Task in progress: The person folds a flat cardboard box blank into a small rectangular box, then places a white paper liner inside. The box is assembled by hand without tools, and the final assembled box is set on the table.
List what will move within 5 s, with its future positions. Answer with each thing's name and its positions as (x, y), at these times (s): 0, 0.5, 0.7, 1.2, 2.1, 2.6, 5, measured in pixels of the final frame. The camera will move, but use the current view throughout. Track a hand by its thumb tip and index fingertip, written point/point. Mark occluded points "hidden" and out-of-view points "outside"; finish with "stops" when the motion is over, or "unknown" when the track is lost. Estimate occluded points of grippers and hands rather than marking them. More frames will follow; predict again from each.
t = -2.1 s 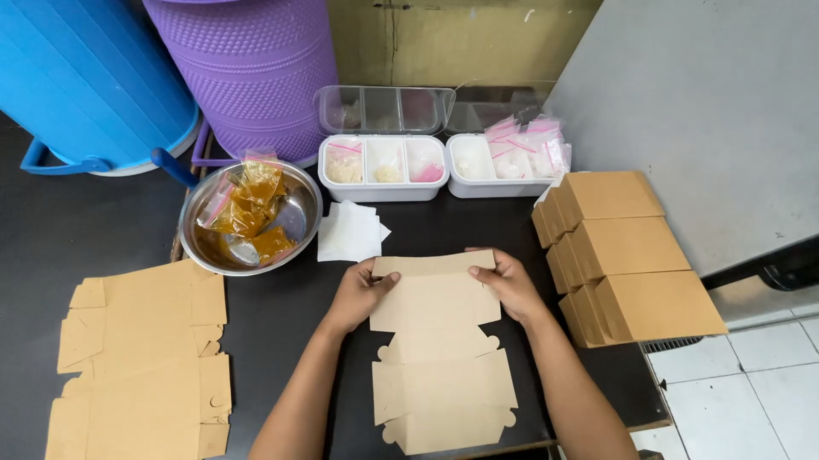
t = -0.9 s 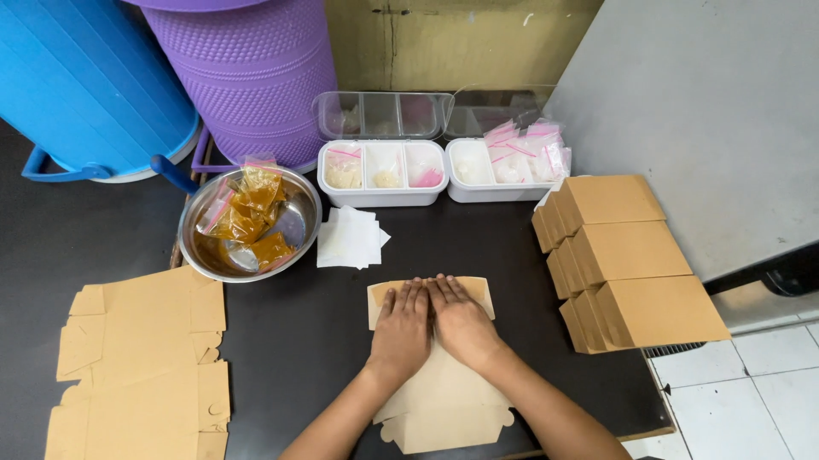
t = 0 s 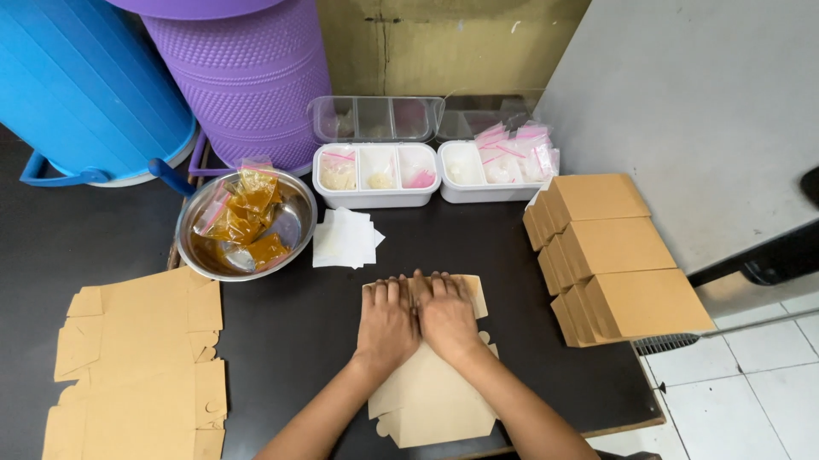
brown cardboard box blank: (426, 365) (433, 357) (433, 357) (433, 357) (433, 358) (430, 358) (415, 345)
left hand: (414, 311)/(402, 281) (418, 308)/(403, 282) (417, 307)/(403, 282) (418, 304)/(403, 283) (417, 306)/(405, 280) (414, 308)/(400, 285) (374, 282)/(375, 271)
right hand: (422, 304)/(419, 276) (437, 294)/(432, 278) (436, 296)/(429, 281) (434, 301)/(432, 285) (425, 303)/(423, 283) (423, 302)/(420, 287) unknown

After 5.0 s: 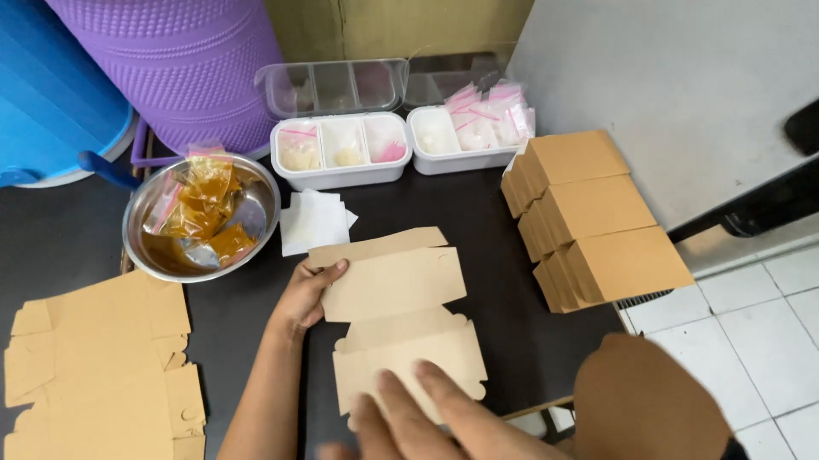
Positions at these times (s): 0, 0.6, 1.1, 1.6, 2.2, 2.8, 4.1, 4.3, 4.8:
brown cardboard box blank: (401, 327) (398, 329) (401, 333) (399, 336) (398, 333) (397, 316) (387, 317) stops
left hand: (351, 266)/(352, 254) (358, 257)/(357, 258) (367, 262)/(364, 269) (364, 261)/(360, 271) (364, 258)/(362, 267) (350, 248)/(350, 254) stops

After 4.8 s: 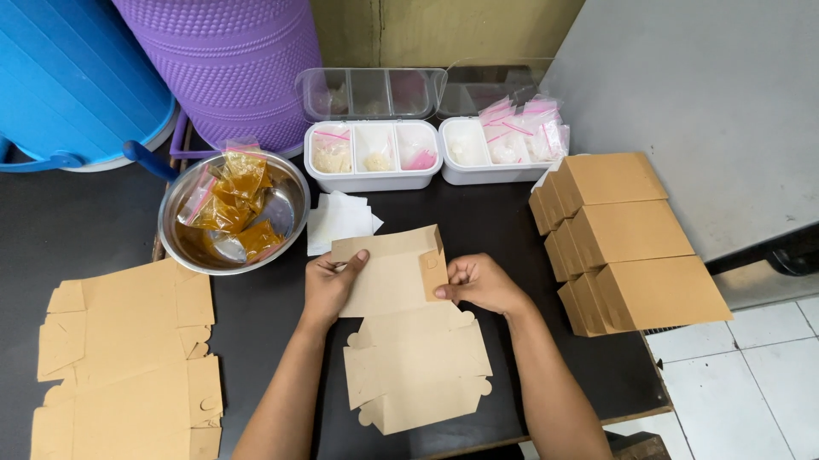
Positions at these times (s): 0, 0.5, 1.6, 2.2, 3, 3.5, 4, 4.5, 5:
brown cardboard box blank: (407, 326) (407, 322) (421, 334) (426, 344) (427, 324) (420, 318) (415, 324) (417, 319) (425, 314)
left hand: (371, 247)/(369, 256) (369, 246)/(368, 255) (371, 254)/(379, 253) (373, 272)/(371, 265) (346, 246)/(379, 245) (382, 264)/(397, 266) (385, 263)/(391, 262) (388, 263)/(393, 262) (390, 279)/(391, 278)
right hand: (436, 297)/(442, 289) (436, 293)/(442, 284) (434, 251)/(433, 246) (427, 260)/(425, 254) (447, 243)/(444, 241) (451, 241)/(447, 240) (443, 246)/(440, 247) (445, 241)/(445, 245) (454, 237)/(453, 240)

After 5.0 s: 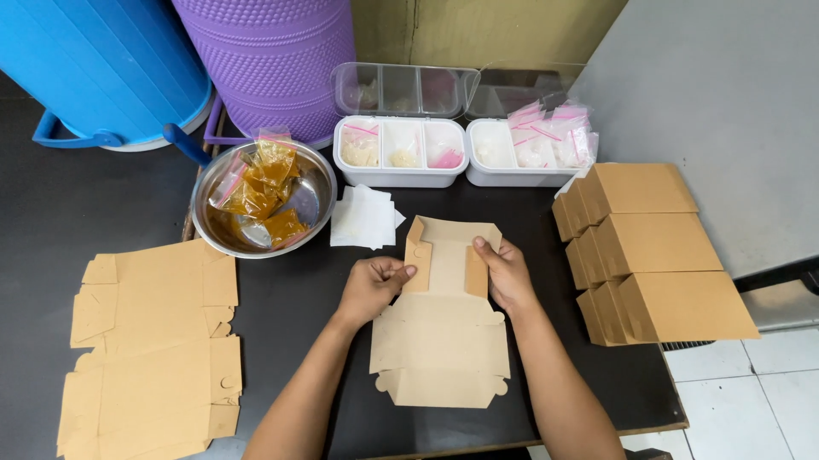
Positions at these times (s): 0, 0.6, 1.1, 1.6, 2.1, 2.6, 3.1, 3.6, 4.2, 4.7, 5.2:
brown cardboard box blank: (442, 312) (443, 310) (433, 284) (430, 269) (425, 267) (428, 274) (428, 279) (429, 275) (439, 283) stops
left hand: (410, 275)/(410, 274) (411, 284)/(413, 283) (405, 261)/(409, 260) (407, 266)/(404, 243) (403, 265)/(399, 239) (409, 274)/(406, 245) (408, 273)/(406, 246) (408, 273)/(404, 246) (420, 280)/(417, 251) (400, 272)/(412, 258) (417, 274)/(421, 271)
right hand: (475, 238)/(474, 240) (477, 233)/(477, 237) (477, 243)/(473, 233) (469, 261)/(468, 236) (474, 272)/(463, 252) (451, 283)/(463, 281) (453, 288)/(463, 285) (460, 268)/(464, 275) (454, 266)/(455, 265) (468, 254)/(467, 251) (461, 262)/(460, 257)

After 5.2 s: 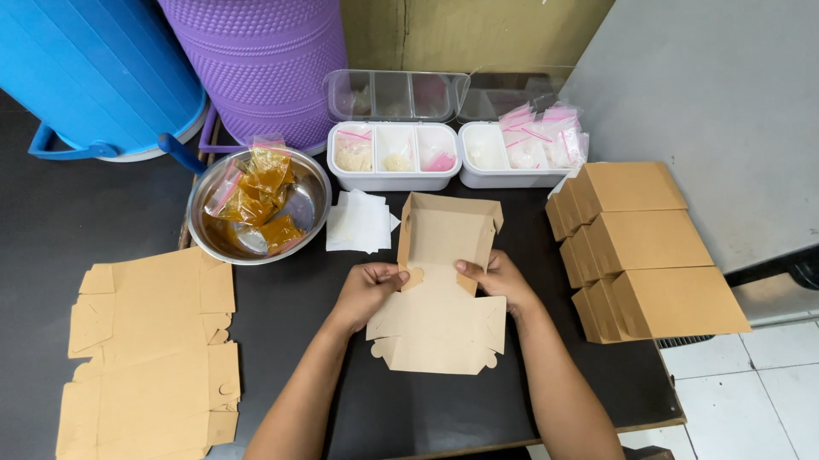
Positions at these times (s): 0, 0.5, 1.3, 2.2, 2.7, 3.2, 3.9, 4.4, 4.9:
brown cardboard box blank: (439, 281) (440, 281) (440, 282) (423, 258) (418, 253) (419, 253) (406, 244) (422, 257) (424, 261)
left hand: (411, 276)/(415, 273) (412, 279)/(411, 276) (410, 284)/(408, 278) (403, 278)/(379, 230) (405, 278)/(375, 225) (404, 279)/(375, 224) (393, 272)/(360, 217) (405, 284)/(378, 225) (408, 288)/(382, 227)
right hand: (456, 263)/(455, 259) (457, 261)/(457, 259) (454, 261)/(455, 259) (496, 238)/(457, 243) (452, 268)/(450, 267) (449, 272)/(454, 277) (444, 282)/(451, 281) (449, 272)/(453, 285) (449, 270)/(453, 285)

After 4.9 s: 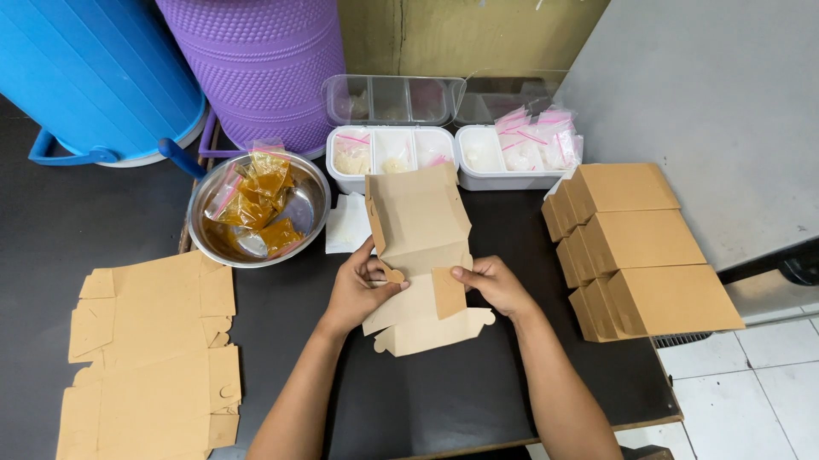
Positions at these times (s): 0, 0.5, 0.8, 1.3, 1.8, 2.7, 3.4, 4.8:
brown cardboard box blank: (422, 262) (433, 258) (441, 254) (438, 259) (437, 262) (449, 256) (423, 266) (381, 236)
left hand: (407, 289)/(380, 228) (392, 273)/(386, 229) (398, 276)/(405, 244) (414, 276)/(417, 271) (410, 271)/(414, 268) (419, 289)/(423, 289) (400, 274)/(402, 241) (374, 252)/(355, 228)
right hand: (447, 270)/(451, 285) (451, 252)/(453, 263) (461, 244)/(461, 252) (450, 249)/(455, 259) (449, 251)/(454, 264) (461, 241)/(466, 253) (438, 272)/(446, 279) (440, 268)/(438, 274)

